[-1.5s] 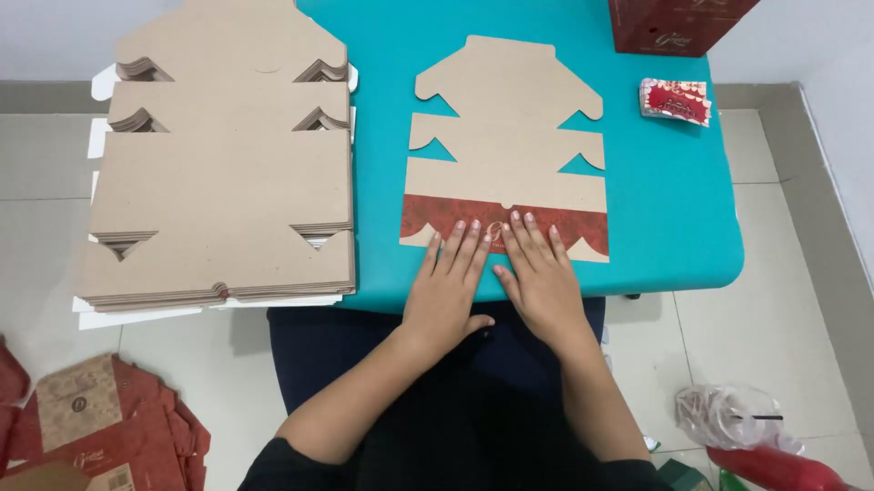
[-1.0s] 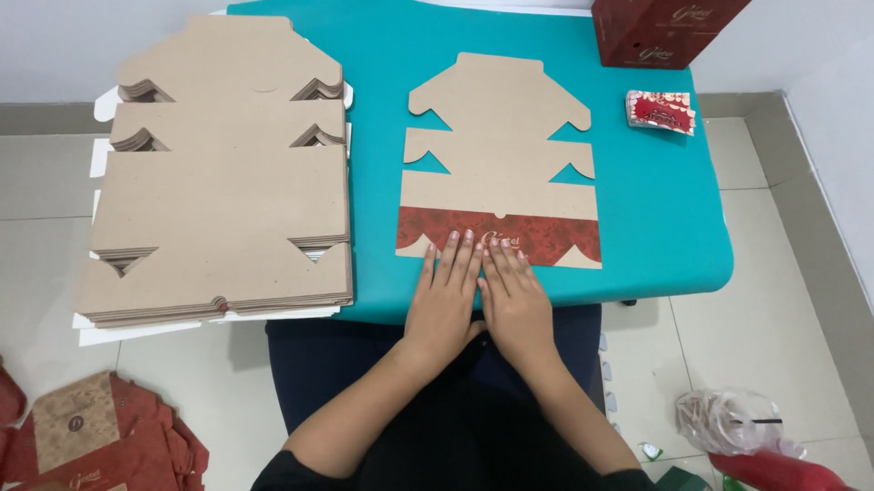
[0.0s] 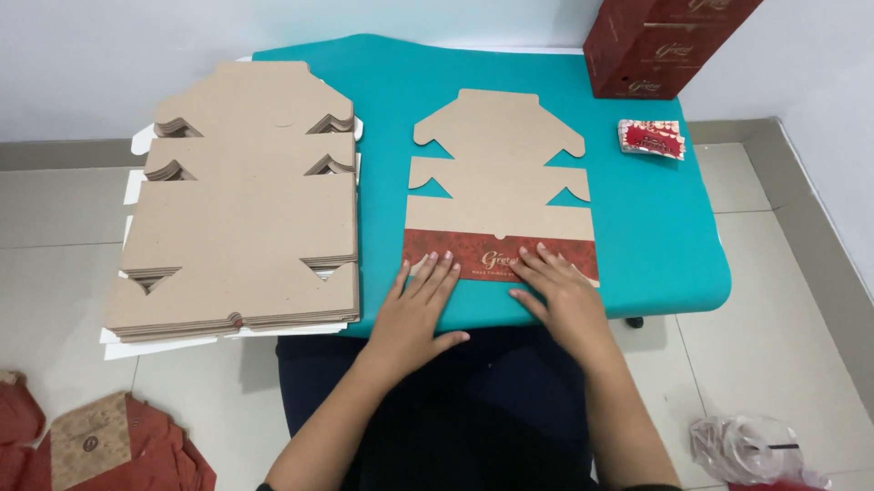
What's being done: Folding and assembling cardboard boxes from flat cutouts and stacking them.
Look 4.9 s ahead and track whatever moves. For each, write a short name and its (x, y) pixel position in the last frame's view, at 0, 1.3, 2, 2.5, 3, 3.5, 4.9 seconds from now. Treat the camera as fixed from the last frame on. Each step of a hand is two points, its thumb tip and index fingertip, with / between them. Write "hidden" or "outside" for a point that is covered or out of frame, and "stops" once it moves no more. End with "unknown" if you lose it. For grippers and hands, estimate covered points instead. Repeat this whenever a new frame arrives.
red and brown cardboard box cutout: (500, 188) (489, 222) (488, 220) (491, 220) (511, 244) (507, 215) (504, 220)
left hand: (466, 340)/(459, 267) (524, 339)/(501, 278) (497, 330)/(485, 270) (456, 280)/(404, 232) (468, 289)/(419, 235) (451, 249)/(440, 213) (506, 342)/(489, 285)
right hand: (513, 292)/(511, 264) (503, 232)/(495, 214) (531, 281)/(526, 264) (539, 276)/(579, 223) (581, 282)/(602, 263) (501, 294)/(507, 261) (587, 285)/(591, 269)

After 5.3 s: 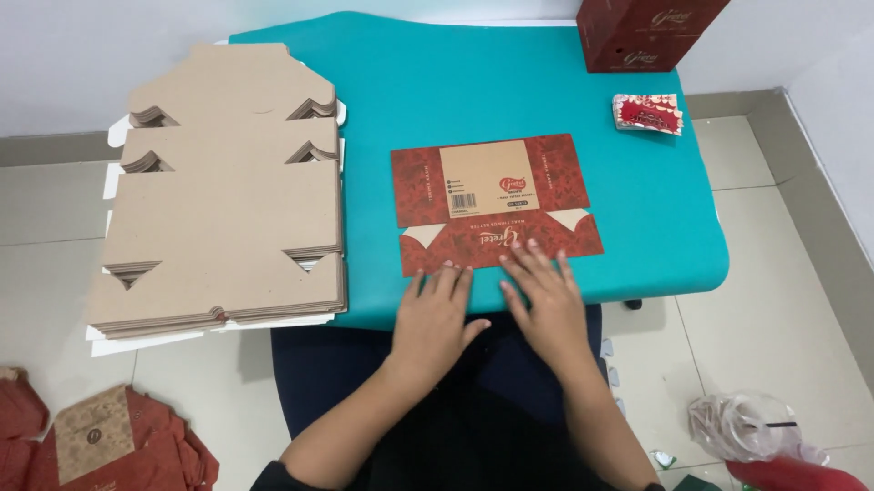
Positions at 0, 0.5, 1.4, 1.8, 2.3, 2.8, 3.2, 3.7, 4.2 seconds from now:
red and brown cardboard box cutout: (494, 202) (496, 200) (549, 206) (518, 213) (520, 208) (521, 208) (522, 209) (519, 206) (518, 203)
left hand: (486, 328)/(469, 271) (453, 338)/(430, 269) (428, 309)/(411, 267) (408, 298)/(425, 286) (400, 262)/(402, 242) (414, 284)/(419, 262) (417, 290)/(422, 263) (428, 279)/(427, 264) (453, 287)/(435, 256)
right hand: (502, 285)/(498, 257) (575, 182)/(585, 177) (557, 273)/(545, 261) (489, 309)/(486, 275) (424, 288)/(422, 256) (429, 284)/(420, 259) (429, 296)/(425, 266) (505, 286)/(485, 249) (493, 244)/(541, 190)

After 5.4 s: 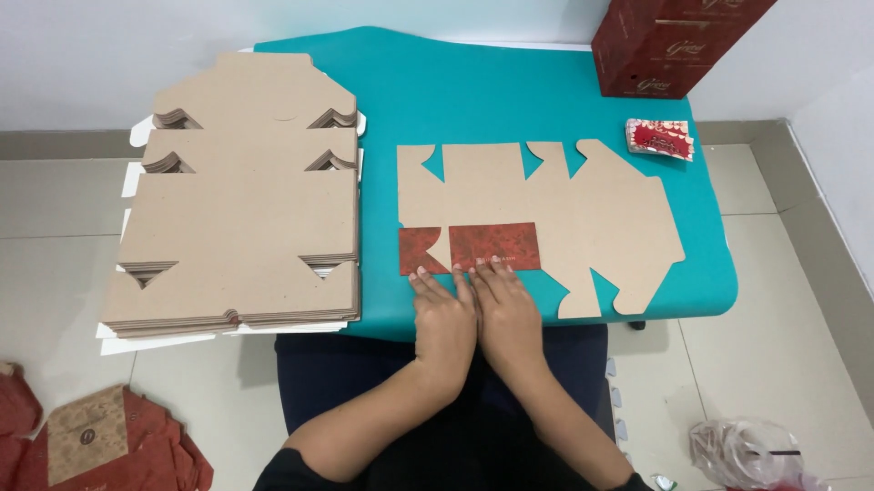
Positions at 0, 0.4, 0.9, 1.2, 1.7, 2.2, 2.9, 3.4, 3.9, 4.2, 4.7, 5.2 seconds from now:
red and brown cardboard box cutout: (533, 218) (532, 217) (535, 213) (536, 212) (535, 213) (518, 217) (516, 215) (517, 215) (516, 215) (516, 216) (511, 217) (501, 215)
left hand: (454, 299)/(456, 272) (459, 300)/(450, 274) (465, 299)/(451, 270) (471, 305)/(450, 273) (489, 352)/(483, 311) (536, 345)/(539, 279) (544, 342)/(577, 276) (539, 315)/(572, 278) (532, 308)/(573, 277) (530, 312)/(573, 277) (529, 316)/(573, 278) (561, 335)/(574, 281)
right hand: (471, 290)/(468, 271) (542, 298)/(545, 271) (587, 273)/(606, 244) (565, 258)/(594, 240) (548, 283)/(571, 257) (597, 330)/(592, 284) (590, 281)/(603, 268) (580, 294)/(580, 274) (585, 294)/(602, 270) (616, 276)/(617, 272) (623, 273)/(638, 248) (604, 226)/(618, 202)

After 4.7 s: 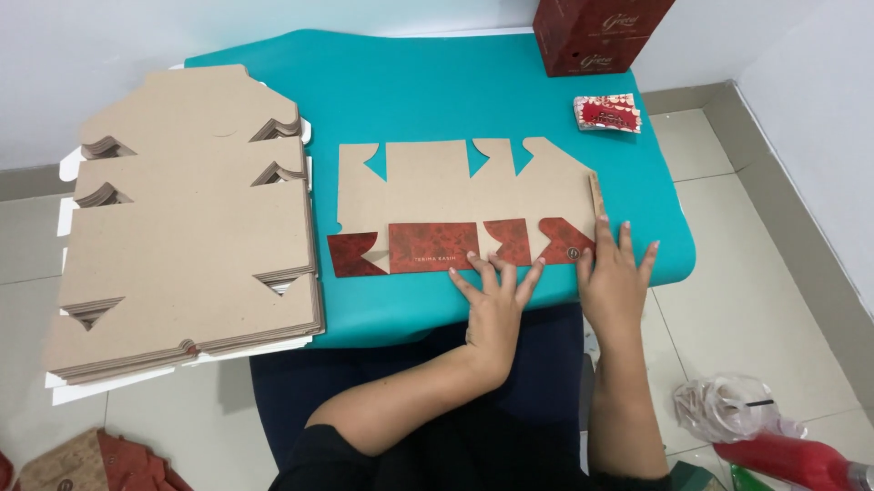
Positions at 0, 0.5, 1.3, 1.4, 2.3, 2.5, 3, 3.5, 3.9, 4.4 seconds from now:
red and brown cardboard box cutout: (472, 206) (464, 204) (478, 208) (479, 208) (472, 260) (471, 254) (465, 246) (481, 224) stops
left hand: (502, 302)/(539, 259) (535, 317)/(541, 262) (570, 324)/(575, 259) (572, 319)/(574, 260) (396, 332)/(400, 331) (383, 291)/(375, 269) (383, 327)/(331, 284) (401, 302)/(351, 251) (414, 307)/(368, 258) (418, 308)/(376, 265)
right hand: (588, 249)/(600, 222) (565, 204)/(577, 179) (593, 226)/(610, 200) (596, 228)/(611, 198) (528, 359)/(500, 339) (494, 350)/(467, 334) (411, 330)/(395, 306) (403, 270)/(406, 216) (393, 259)/(399, 197) (390, 259)/(391, 248)

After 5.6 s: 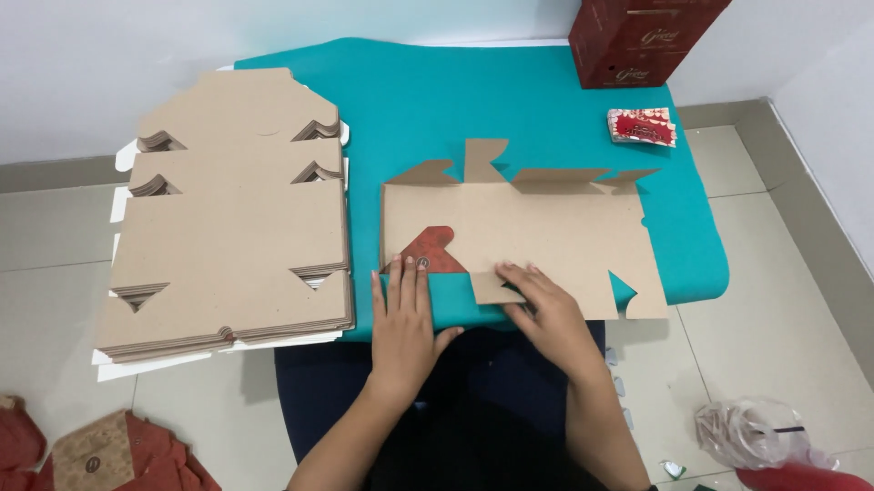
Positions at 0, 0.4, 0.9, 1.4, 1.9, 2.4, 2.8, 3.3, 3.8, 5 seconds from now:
left hand: (463, 332)/(422, 270) (476, 338)/(455, 263) (475, 331)/(475, 263) (476, 331)/(474, 265) (475, 330)/(475, 264) (474, 330)/(471, 266) (475, 330)/(473, 265) (475, 329)/(472, 265) (474, 331)/(471, 267) (523, 343)/(486, 254)
right hand: (505, 309)/(496, 267) (503, 266)/(516, 259) (512, 273)/(501, 266) (513, 281)/(498, 268) (505, 290)/(488, 271) (591, 308)/(587, 270) (580, 260)/(596, 253) (524, 283)/(524, 270) (604, 314)/(604, 273) (661, 265)/(660, 254)

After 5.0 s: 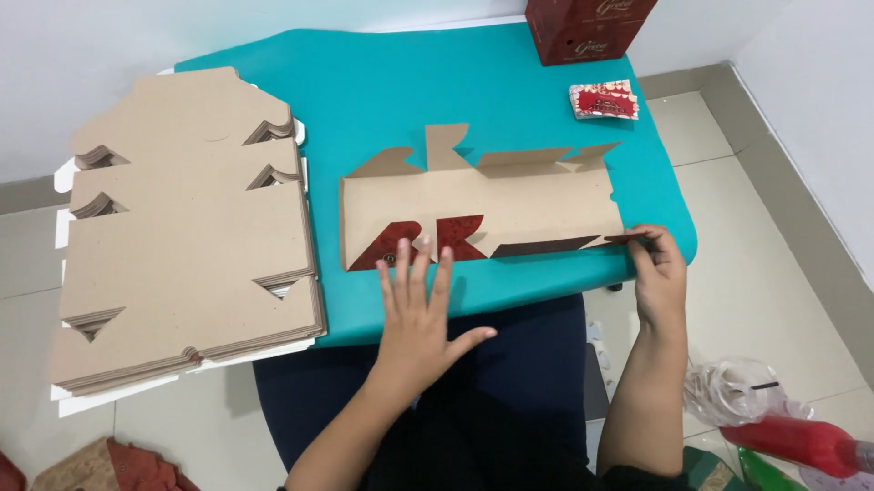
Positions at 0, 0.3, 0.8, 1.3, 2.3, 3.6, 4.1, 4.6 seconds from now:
red and brown cardboard box cutout: (482, 210) (479, 213) (477, 209) (459, 166) (418, 97) (421, 96) (420, 96) (412, 92)
left hand: (496, 333)/(450, 248) (558, 272)/(521, 159) (543, 257)/(524, 164) (488, 213)/(476, 141) (446, 119)/(441, 109) (451, 121)/(445, 109) (443, 122)/(443, 109) (427, 90)/(431, 57)
right hand: (629, 241)/(627, 230) (631, 254)/(625, 252) (615, 240)/(609, 252) (554, 165)/(549, 157) (507, 108)/(502, 102) (506, 111)/(509, 102) (496, 110)/(494, 101) (482, 117)/(474, 103)

